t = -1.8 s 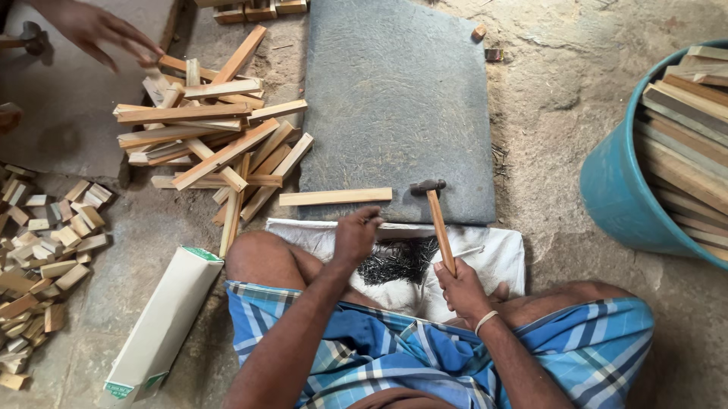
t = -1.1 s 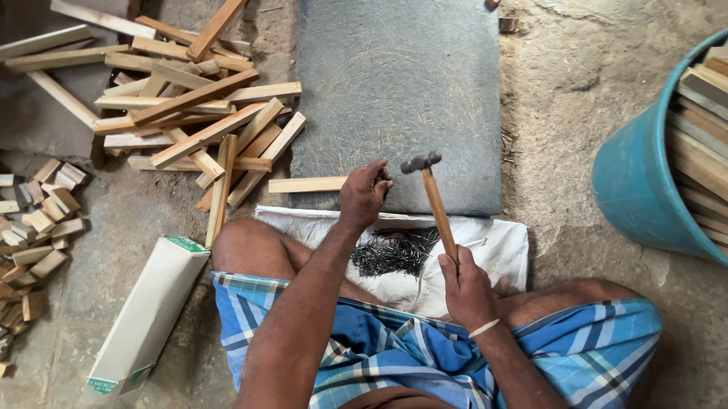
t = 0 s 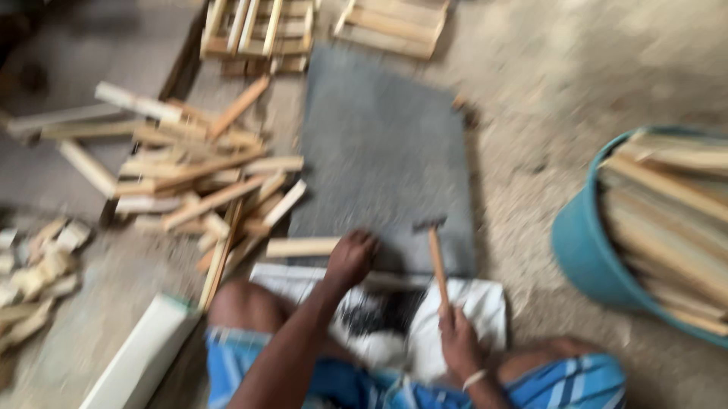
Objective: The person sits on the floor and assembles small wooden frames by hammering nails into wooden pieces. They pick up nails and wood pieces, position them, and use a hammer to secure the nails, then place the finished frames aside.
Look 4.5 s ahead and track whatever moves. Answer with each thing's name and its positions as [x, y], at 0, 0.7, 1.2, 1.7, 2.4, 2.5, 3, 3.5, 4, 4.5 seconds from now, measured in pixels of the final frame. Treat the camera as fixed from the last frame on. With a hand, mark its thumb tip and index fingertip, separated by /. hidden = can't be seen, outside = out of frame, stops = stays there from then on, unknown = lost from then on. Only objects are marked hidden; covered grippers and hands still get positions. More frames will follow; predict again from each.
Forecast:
hammer with wooden handle: [438, 261] [435, 275] [412, 279] [426, 277] [429, 277] [429, 275] [424, 262] [467, 272] [433, 288] [441, 293]
pale wooden slat: [318, 247] [348, 250] [323, 248] [323, 248] [323, 248] [325, 247] [322, 245] [326, 245] [300, 248] hidden
left hand: [378, 247]/[379, 238] [323, 266]/[314, 247] [391, 332]/[390, 328] [398, 319]/[396, 302] [367, 245]/[371, 232] [374, 242]/[377, 230] [375, 240]/[376, 233] [369, 242]/[369, 223] [344, 259]/[357, 237] [356, 266]/[390, 229]
right hand: [442, 310]/[439, 321] [434, 312]/[432, 318] [421, 319]/[420, 328] [425, 321]/[426, 328] [426, 319]/[426, 326] [427, 319]/[428, 327] [433, 318]/[443, 312] [457, 325]/[465, 314] [443, 337]/[449, 331] [649, 267]/outside

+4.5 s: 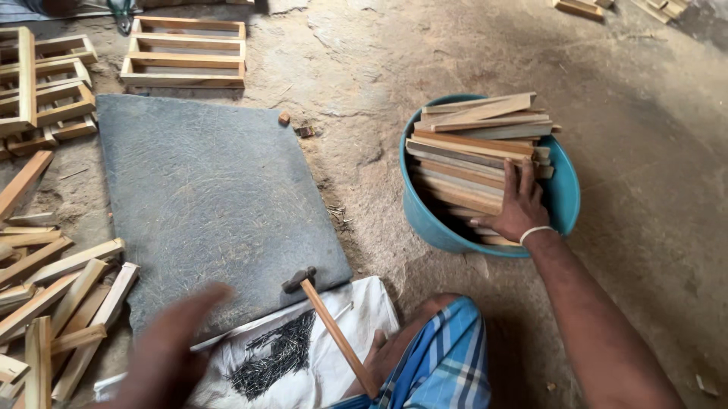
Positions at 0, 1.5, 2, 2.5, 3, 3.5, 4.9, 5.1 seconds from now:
hammer with wooden handle: [331, 327] [331, 327] [331, 327] [331, 327] [337, 304] [335, 298] [291, 324] [293, 332]
bundle of wooden slats: [478, 204] outside outside [89, 393] stops
left hand: [200, 349]/[225, 292] [399, 345]/[401, 316] unknown
right hand: [473, 221]/[510, 157] [275, 296]/[258, 244] [290, 313]/[281, 276] [316, 303]/[326, 277] [339, 317]/[342, 305] [347, 333]/[347, 338] [327, 350]/[327, 357] [324, 354]/[326, 359]

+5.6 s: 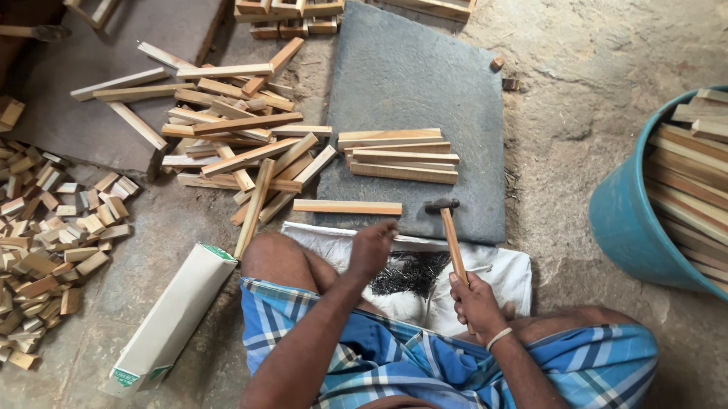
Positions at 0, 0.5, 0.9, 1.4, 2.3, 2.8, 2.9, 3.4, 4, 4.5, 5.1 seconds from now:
hammer with wooden handle: [452, 236] [451, 238] [441, 221] [491, 238] [454, 237] [434, 239] [438, 238] [439, 240] [439, 234] [432, 222] [428, 218]
left hand: [395, 232]/[399, 227] [396, 205]/[397, 191] [395, 203]/[394, 193] [388, 204]/[389, 183] [323, 206]/[306, 192] [408, 282]/[412, 278] [406, 282]/[410, 277] [405, 267]/[410, 257] [390, 206]/[393, 193] [395, 207]/[395, 194] [378, 201]/[384, 174]
right hand: [451, 277]/[450, 286] [448, 279]/[446, 282] [448, 273]/[460, 260] [466, 277]/[477, 264] [455, 278]/[454, 291] [441, 281]/[440, 288] [442, 280]/[441, 288] [437, 280]/[440, 289] [441, 275]/[441, 286] [443, 271]/[455, 265] [446, 268]/[457, 262]

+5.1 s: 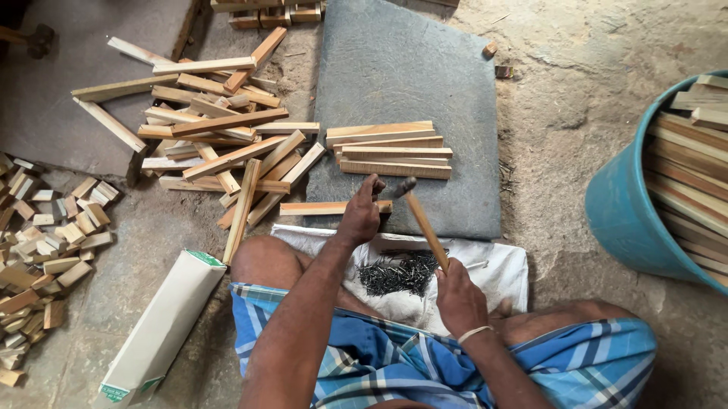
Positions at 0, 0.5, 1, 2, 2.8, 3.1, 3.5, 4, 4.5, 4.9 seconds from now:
hammer with wooden handle: [423, 222] [476, 232] [474, 237] [438, 241] [445, 239] [438, 229] [440, 233] [447, 226] [468, 239] [431, 245]
orange and cream wooden slat: [336, 208] [232, 135] [210, 70] stops
pale wooden slat: hidden hidden [397, 195] [339, 212] [338, 208] [336, 209] [337, 211] [339, 209] [363, 211] [340, 215]
left hand: [371, 203]/[377, 175] [298, 164]/[300, 140] [397, 205]/[399, 184] [413, 283]/[417, 272] [391, 206]/[392, 192] [390, 205]/[389, 195] [388, 207]/[388, 192] [392, 213]/[395, 195] [324, 193]/[301, 188] [403, 281]/[407, 274]
right hand: [443, 274]/[454, 267] [465, 279]/[465, 288] [462, 276]/[460, 284] [438, 282]/[440, 291] [440, 281]/[438, 279] [444, 279]/[450, 273] [450, 284]/[461, 276] [453, 278]/[462, 278] [460, 280]/[460, 291] [435, 292]/[438, 300]

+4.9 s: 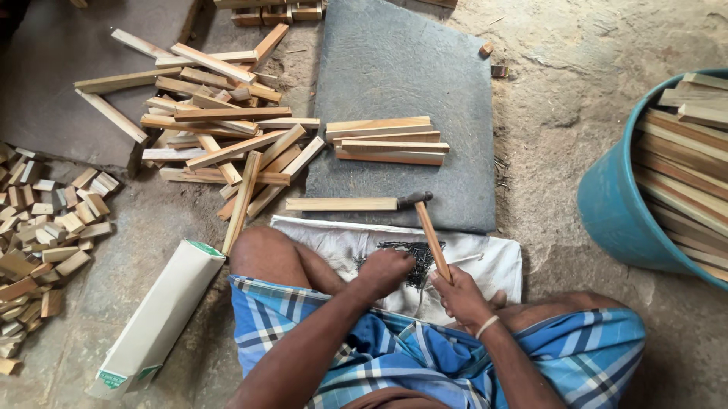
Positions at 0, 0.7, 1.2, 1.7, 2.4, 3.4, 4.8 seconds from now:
hammer with wooden handle: [429, 232] [439, 227] [437, 225] [431, 221] [465, 224] [469, 220] [440, 228]
pale wooden slat: [341, 204] [341, 204] [336, 205] [335, 205] [337, 206] [176, 170] [176, 170]
tan wooden slat: hidden hidden hidden hidden hidden [395, 142] [340, 201]
left hand: [402, 267]/[405, 260] [384, 203]/[388, 195] [390, 197]/[391, 185] [386, 198]/[389, 186] [364, 202]/[380, 184] [373, 153]/[374, 138] [406, 274]/[408, 271]
right hand: [432, 276]/[436, 285] [436, 268]/[439, 277] [437, 264]/[440, 275] [445, 268]/[455, 266] [459, 266]/[461, 271] [456, 260]/[458, 271] [441, 274]/[442, 280]

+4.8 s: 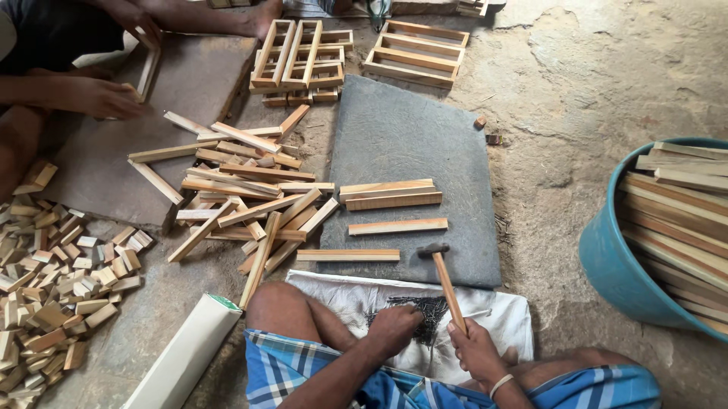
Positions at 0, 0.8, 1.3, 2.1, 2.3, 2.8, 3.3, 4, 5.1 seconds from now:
hammer with wooden handle: [445, 281] [447, 278] [442, 267] [427, 266] [450, 267] [462, 270] [430, 281] [445, 277] [425, 271]
tan wooden slat: [348, 254] [348, 254] [344, 251] [345, 251] [342, 249] [363, 246] [342, 251] [342, 251] [334, 248]
left hand: [413, 327]/[415, 324] [389, 266]/[393, 253] [397, 250]/[395, 236] [393, 260]/[388, 229] [391, 238]/[395, 229] [333, 250]/[316, 236] [409, 326]/[416, 321] [390, 272]/[389, 263] [384, 248]/[384, 240]
right hand: [447, 327]/[449, 334] [447, 321]/[448, 330] [447, 316]/[454, 320] [446, 315]/[457, 308] [457, 319]/[463, 319] [460, 309]/[462, 322] [442, 325]/[445, 336] [443, 319]/[448, 330] [440, 316]/[451, 316]

